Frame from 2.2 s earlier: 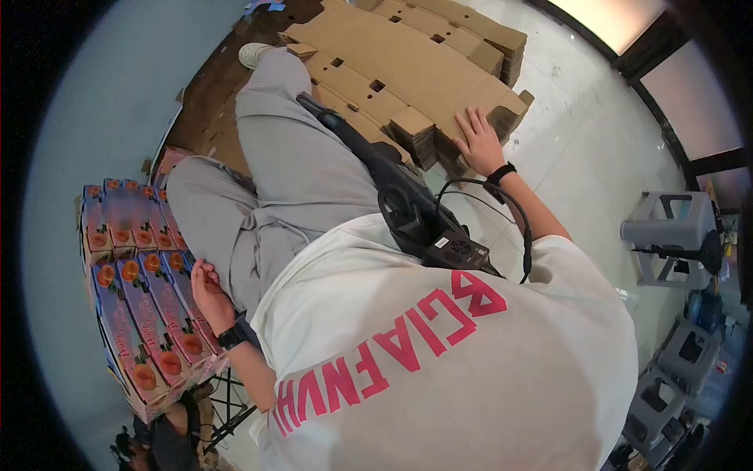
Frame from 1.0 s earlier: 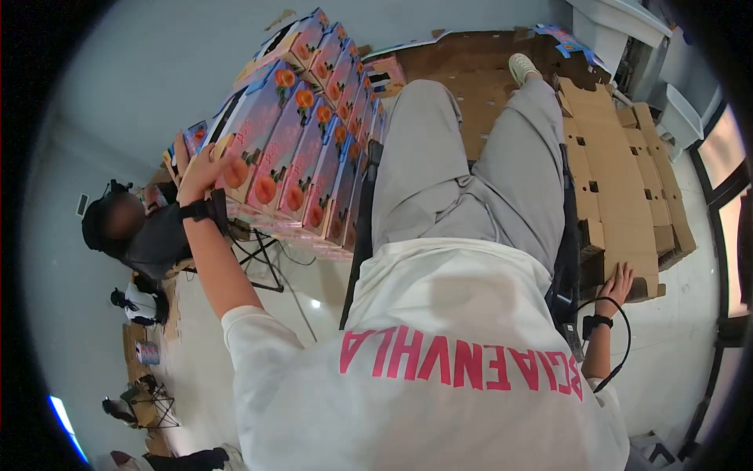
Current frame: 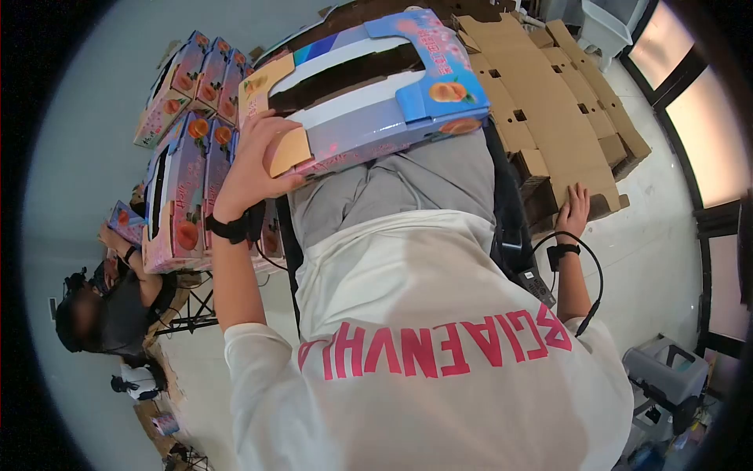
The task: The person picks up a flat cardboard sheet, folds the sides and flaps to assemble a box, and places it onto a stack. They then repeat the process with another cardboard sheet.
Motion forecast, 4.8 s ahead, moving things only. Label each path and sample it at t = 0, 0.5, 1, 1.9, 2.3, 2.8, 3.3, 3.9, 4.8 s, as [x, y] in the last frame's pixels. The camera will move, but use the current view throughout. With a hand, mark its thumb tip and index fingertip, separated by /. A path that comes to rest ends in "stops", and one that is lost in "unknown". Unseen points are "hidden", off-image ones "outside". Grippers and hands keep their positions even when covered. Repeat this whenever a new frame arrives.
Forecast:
peach-print cardboard box: [362, 94] [361, 93] [349, 98] [358, 110] [365, 109] [369, 117] [382, 109] [410, 113] [543, 100]
left hand: [301, 178]/[295, 126] [308, 160]/[300, 123] [308, 158]/[297, 123] [266, 146]/[258, 107] [296, 85]/[290, 61] [229, 116]/[238, 114] [217, 165]/[220, 155] [216, 153]/[235, 131] [291, 140]/[287, 122]
right hand: [568, 201]/[571, 185] [493, 132]/[486, 106] [424, 119]/[405, 83] [450, 79]/[431, 38] [427, 55]/[428, 12] [504, 44]/[498, 48] [554, 105]/[563, 112] [566, 125]/[561, 122] [594, 170]/[603, 182]

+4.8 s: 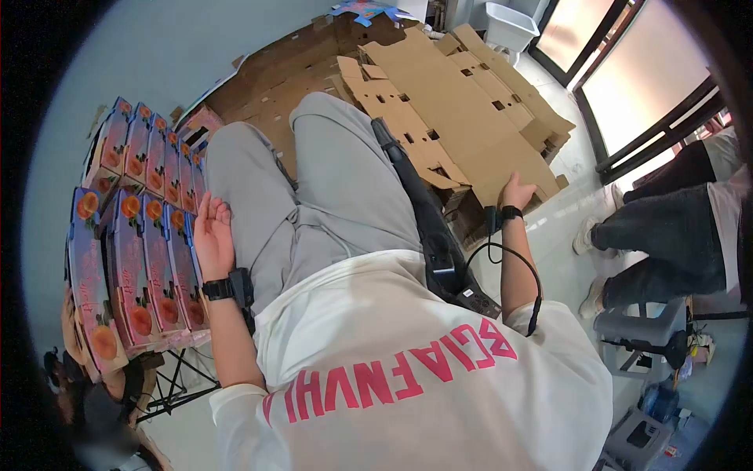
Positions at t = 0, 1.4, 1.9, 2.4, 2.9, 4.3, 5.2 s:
peach-print cardboard box: [453, 115] [459, 134] [456, 133] [455, 132] [456, 129] [457, 132] [450, 127]
left hand: [217, 211]/[210, 192] [200, 214]/[203, 196] [199, 216]/[202, 196] [199, 214]/[203, 196] [199, 211]/[202, 193] [198, 217]/[199, 200] [198, 219]/[201, 205]
right hand: [515, 169]/[527, 178] [437, 207]/[422, 193] [432, 214]/[423, 197] [433, 217]/[427, 201] [428, 216]/[424, 204] [523, 196]/[543, 184] [490, 278]/[491, 266]

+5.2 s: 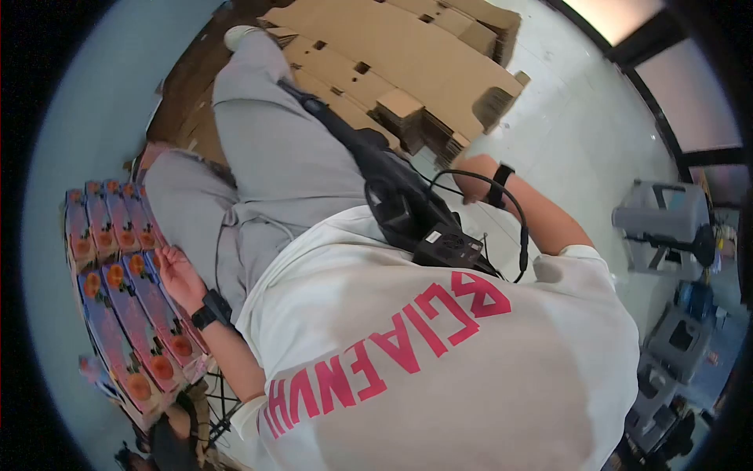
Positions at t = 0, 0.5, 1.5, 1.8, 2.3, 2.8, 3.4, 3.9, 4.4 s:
peach-print cardboard box: [112, 336] [112, 336] [120, 347] [118, 241] [187, 183] [189, 190] [182, 212] [186, 205] [205, 163]
left hand: [162, 261]/[159, 248] [153, 278]/[154, 269] [139, 412]/[124, 411] [155, 374]/[113, 362] [190, 273]/[159, 253] [184, 277]/[153, 260] [147, 341]/[123, 299] [149, 346]/[125, 302] [157, 312]/[150, 310]
right hand: [471, 203]/[470, 189] [439, 163]/[430, 147] [486, 31]/[474, 52] [392, 48]/[381, 80] [228, 193]/[191, 165] [238, 187]/[210, 160] [233, 179]/[206, 155] [297, 24]/[273, 16] [372, 43]/[377, 36]

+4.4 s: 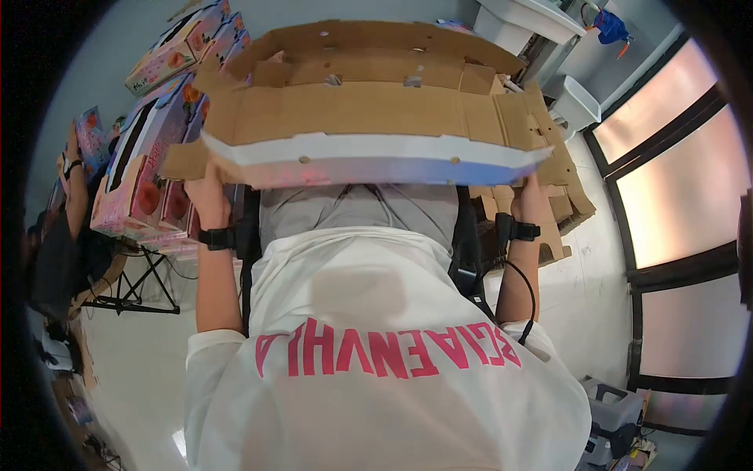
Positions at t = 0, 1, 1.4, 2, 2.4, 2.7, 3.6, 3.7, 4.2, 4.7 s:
peach-print cardboard box: [376, 118] [507, 126] [506, 164] [507, 169] [505, 172] [507, 170] [508, 172] [507, 162] stops
left hand: [213, 156]/[203, 148] [244, 160]/[265, 148] [249, 162]/[264, 151] [250, 164]/[264, 152] [249, 162]/[264, 152] [249, 162]/[264, 151] [250, 165]/[262, 155] [249, 166]/[261, 157] [250, 166]/[263, 158] [175, 151]/[170, 145]
right hand: [528, 165]/[528, 162] [538, 206]/[534, 199] [517, 217]/[509, 213] [481, 202]/[483, 199] [469, 223]/[465, 209] [463, 221]/[462, 205] [456, 219]/[456, 205] [462, 218]/[461, 205] [478, 225]/[488, 201] [503, 242]/[512, 222]

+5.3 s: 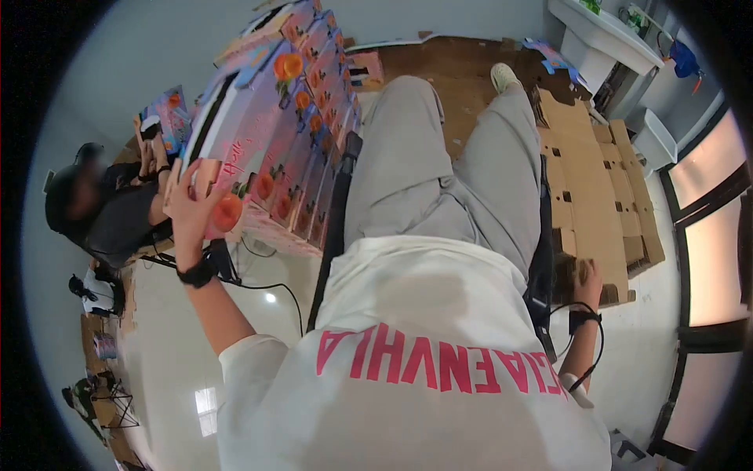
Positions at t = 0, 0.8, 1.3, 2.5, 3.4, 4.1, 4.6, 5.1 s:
peach-print cardboard box: [241, 135] [454, 142] [453, 143] [456, 140] [465, 129] [527, 176] [609, 186] [600, 187]
left hand: [225, 184]/[201, 158] [397, 184]/[399, 140] [392, 170]/[383, 128] [357, 160]/[356, 119] [301, 146]/[296, 142] [313, 151]/[347, 142] [340, 158]/[364, 147] [344, 162]/[363, 151]
right hand: [580, 272]/[588, 258] [517, 196]/[521, 151] [515, 197]/[525, 154] [517, 194]/[526, 156] [619, 197]/[610, 187] [606, 223]/[597, 216] [604, 243]/[598, 244] [595, 246]/[585, 244]

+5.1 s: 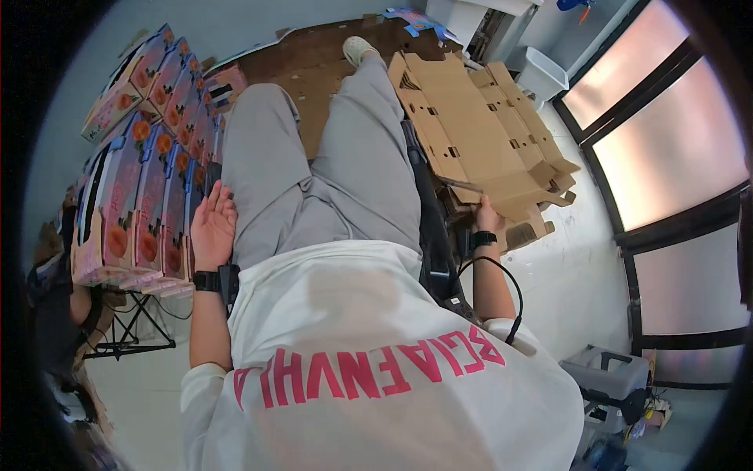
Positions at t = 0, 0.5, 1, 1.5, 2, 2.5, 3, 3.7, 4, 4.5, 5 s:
peach-print cardboard box: [476, 135] [469, 147] [474, 152] [454, 152] stops
peach-print cardboard box: [109, 200] [109, 200] [109, 200] [109, 200] [109, 200] [114, 202] [216, 134] [320, 151] stops
left hand: [204, 200]/[219, 182] [205, 199]/[218, 182] [207, 201]/[219, 183] [203, 201]/[217, 183] [152, 201]/[156, 192] [111, 222]/[93, 224] [167, 245]/[135, 204] [267, 221]/[259, 172] stops
right hand: [493, 193]/[482, 193] [457, 196]/[456, 185] [439, 217]/[424, 201] [429, 219]/[423, 202] [445, 208]/[438, 200] [457, 193]/[456, 172] [453, 178]/[457, 155] [390, 197]/[389, 151] [388, 193]/[389, 153] [397, 192]/[387, 179] [398, 191]/[395, 176]

